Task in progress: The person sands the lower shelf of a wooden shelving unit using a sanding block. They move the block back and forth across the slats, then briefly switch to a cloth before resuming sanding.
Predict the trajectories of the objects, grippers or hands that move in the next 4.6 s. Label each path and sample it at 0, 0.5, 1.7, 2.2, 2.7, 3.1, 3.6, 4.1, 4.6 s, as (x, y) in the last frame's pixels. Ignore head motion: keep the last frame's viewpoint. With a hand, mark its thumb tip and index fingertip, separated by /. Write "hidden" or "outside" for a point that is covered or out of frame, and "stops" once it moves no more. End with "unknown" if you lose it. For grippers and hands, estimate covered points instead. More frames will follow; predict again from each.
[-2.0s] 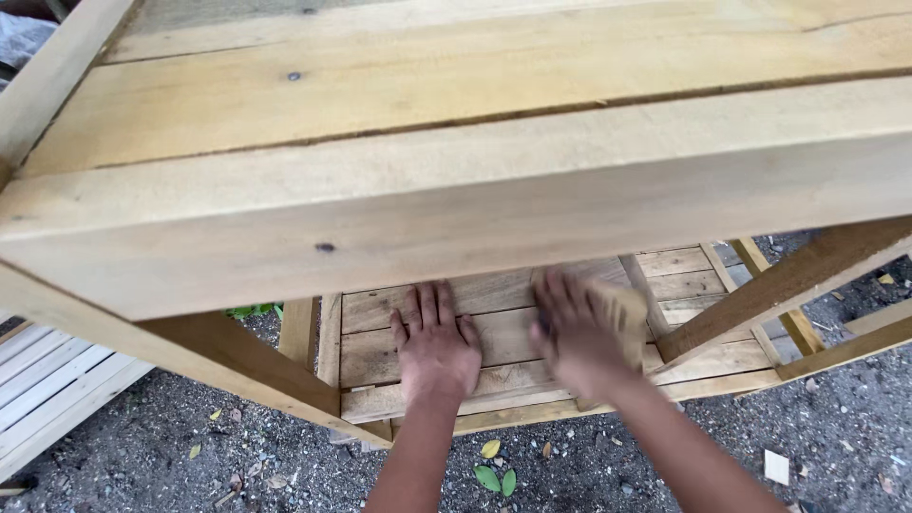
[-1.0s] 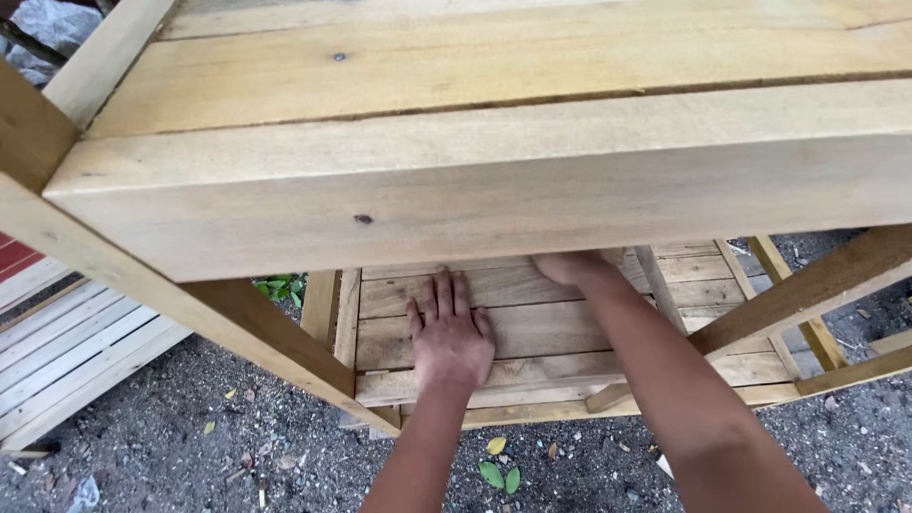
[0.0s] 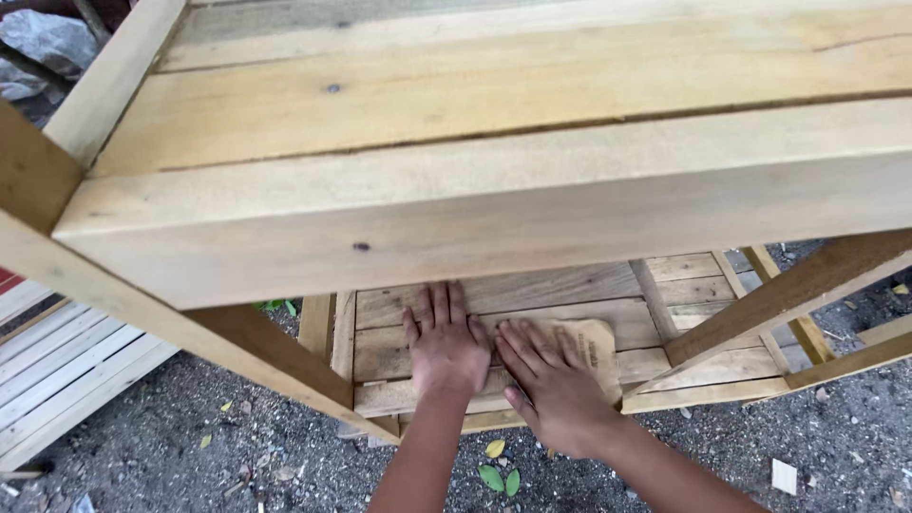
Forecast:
wide black sandpaper sheet with tan backing: (577, 353) (552, 277) (572, 278) (559, 246) (566, 260) (563, 312) (543, 245) (557, 257) (582, 339)
right hand: (498, 378)/(495, 324) (480, 276)/(495, 255) (494, 285)/(504, 247) (483, 247)/(497, 218) (488, 281)/(507, 232) (495, 332)/(499, 281) (470, 254)/(477, 219) (482, 266)/(487, 232) (519, 371)/(509, 325)

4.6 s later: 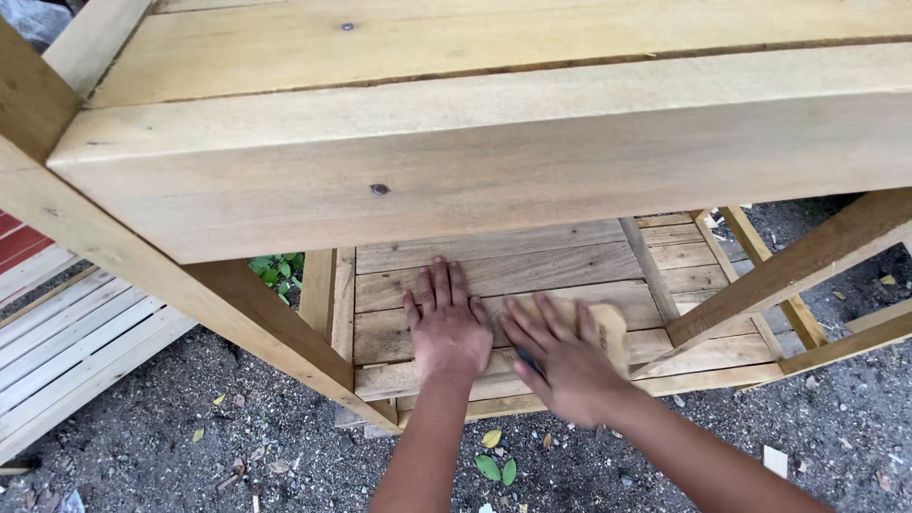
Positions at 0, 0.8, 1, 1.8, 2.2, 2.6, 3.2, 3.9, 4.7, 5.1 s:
wide black sandpaper sheet with tan backing: (579, 331) (577, 301) (555, 235) (557, 233) (596, 315) (611, 272) (634, 272) (635, 264) (612, 311) (640, 246)
right hand: (517, 363)/(506, 317) (503, 317)/(497, 272) (480, 236)/(491, 213) (480, 235)/(493, 212) (529, 332)/(525, 290) (529, 257)/(542, 223) (556, 238)/(574, 218) (575, 231)/(596, 207) (537, 311)/(545, 266) (555, 227)/(566, 223)

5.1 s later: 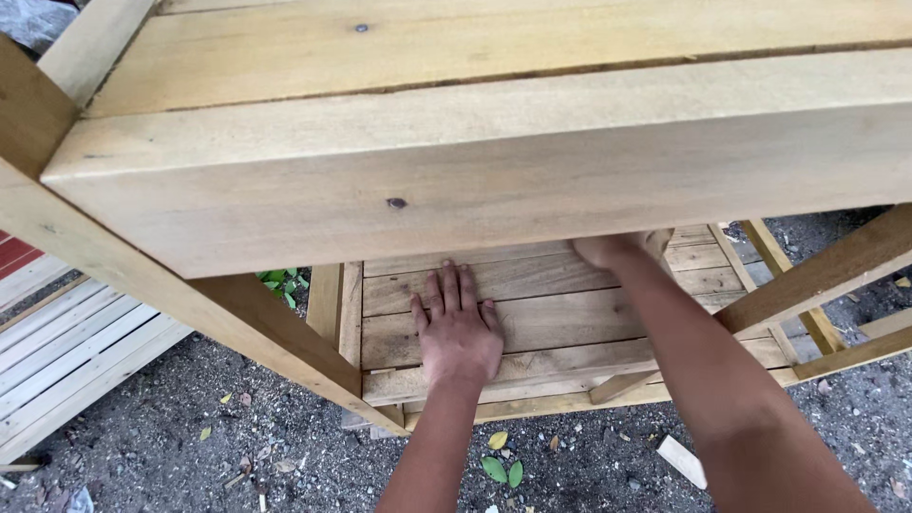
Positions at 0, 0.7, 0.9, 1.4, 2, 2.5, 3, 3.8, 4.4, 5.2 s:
wide black sandpaper sheet with tan backing: (650, 245) (554, 336) (557, 299) (660, 233) outside outside (678, 1) outside stops
narrow black sandpaper piece with white specks and pale backing: hidden hidden outside outside outside outside outside outside hidden (516, 328)
left hand: (486, 301)/(460, 263) (481, 288)/(470, 258) (490, 267)/(503, 257) (558, 187)/(551, 166) outside (523, 46)/outside (529, 75)/(479, 32) (594, 12)/outside (578, 161)/(571, 166) (464, 284)/(444, 247)
right hand: (564, 226)/(575, 222) (530, 359)/(528, 341) (562, 306)/(560, 304) (671, 132)/(648, 126) outside outside outside outside (624, 65)/outside (495, 315)/(503, 272)

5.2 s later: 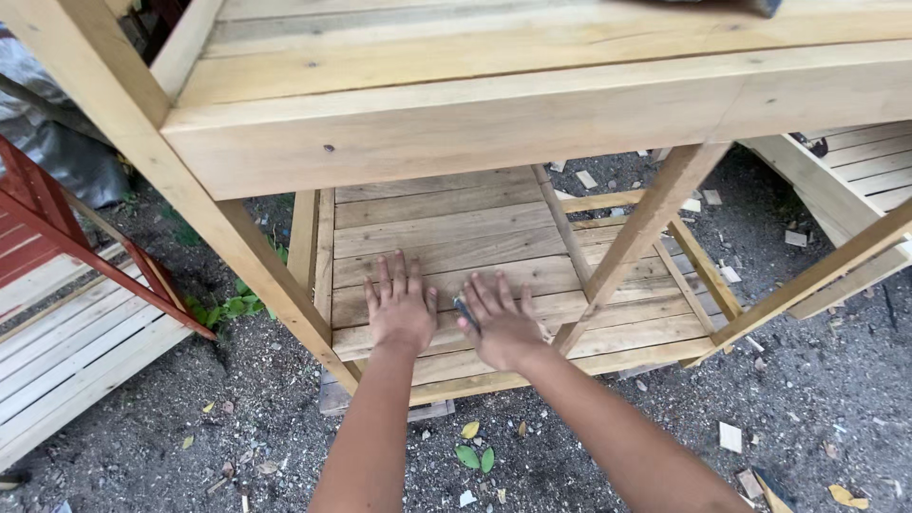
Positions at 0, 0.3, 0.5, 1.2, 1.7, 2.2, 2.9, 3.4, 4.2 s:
narrow black sandpaper piece with white specks and pale backing: (473, 313) (458, 298) (492, 257) hidden hidden hidden (449, 273) (439, 278) (469, 256)
right hand: (462, 315)/(468, 277) (457, 309)/(457, 277) (485, 263)/(496, 225) (482, 256)/(501, 222) (457, 253)/(474, 219) (453, 274)/(452, 235) (445, 285)/(454, 249) (442, 301)/(448, 261) (448, 223)/(462, 211)

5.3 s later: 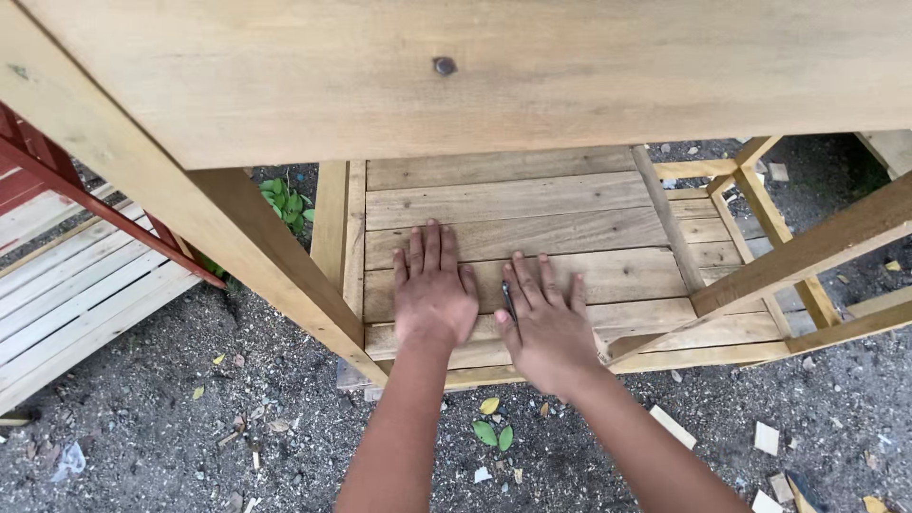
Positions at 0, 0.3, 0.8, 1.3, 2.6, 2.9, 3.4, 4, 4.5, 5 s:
narrow black sandpaper piece with white specks and pale backing: (514, 301) (512, 274) (517, 281) hidden (513, 230) (524, 228) (543, 225) (597, 257) (604, 272) (610, 238)
left hand: (467, 264)/(445, 221) (487, 295)/(481, 272) (477, 268)/(452, 227) (468, 267)/(445, 227) (473, 268)/(454, 227) (474, 272)/(454, 230) (472, 270)/(454, 228) (469, 274)/(450, 232) stops
right hand: (496, 292)/(506, 246) (498, 279)/(509, 233) (509, 290)/(520, 245) (523, 263)/(542, 220) (500, 248)/(514, 210) (492, 275)/(500, 233) (530, 237)/(542, 199) (579, 260)/(600, 223) (589, 263)/(616, 229) (597, 240)/(626, 210)

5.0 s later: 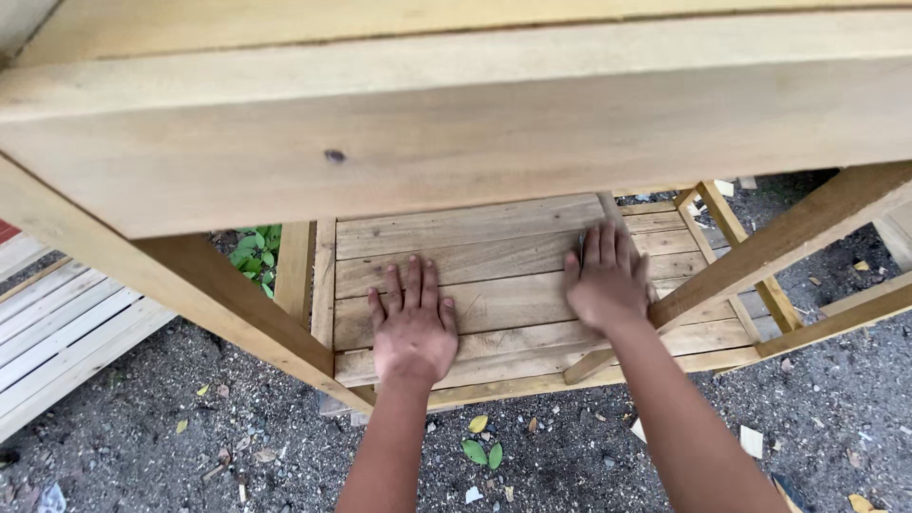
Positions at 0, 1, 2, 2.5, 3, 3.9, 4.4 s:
narrow black sandpaper piece with white specks and pale backing: (584, 252) (583, 217) (594, 229) (486, 271) (435, 273) (438, 247) (441, 305)
left hand: (447, 299)/(426, 257) (442, 304)/(419, 261) (441, 304)/(416, 258) (435, 276)/(424, 257) (429, 308)/(414, 262) (481, 284)/(458, 247) (465, 353)/(452, 305)
right hand: (571, 255)/(598, 224) (563, 212)/(582, 188) (562, 237)/(585, 202) (523, 240)/(493, 245) (498, 246)/(516, 223) (492, 284)/(507, 243) (488, 293)/(504, 250)

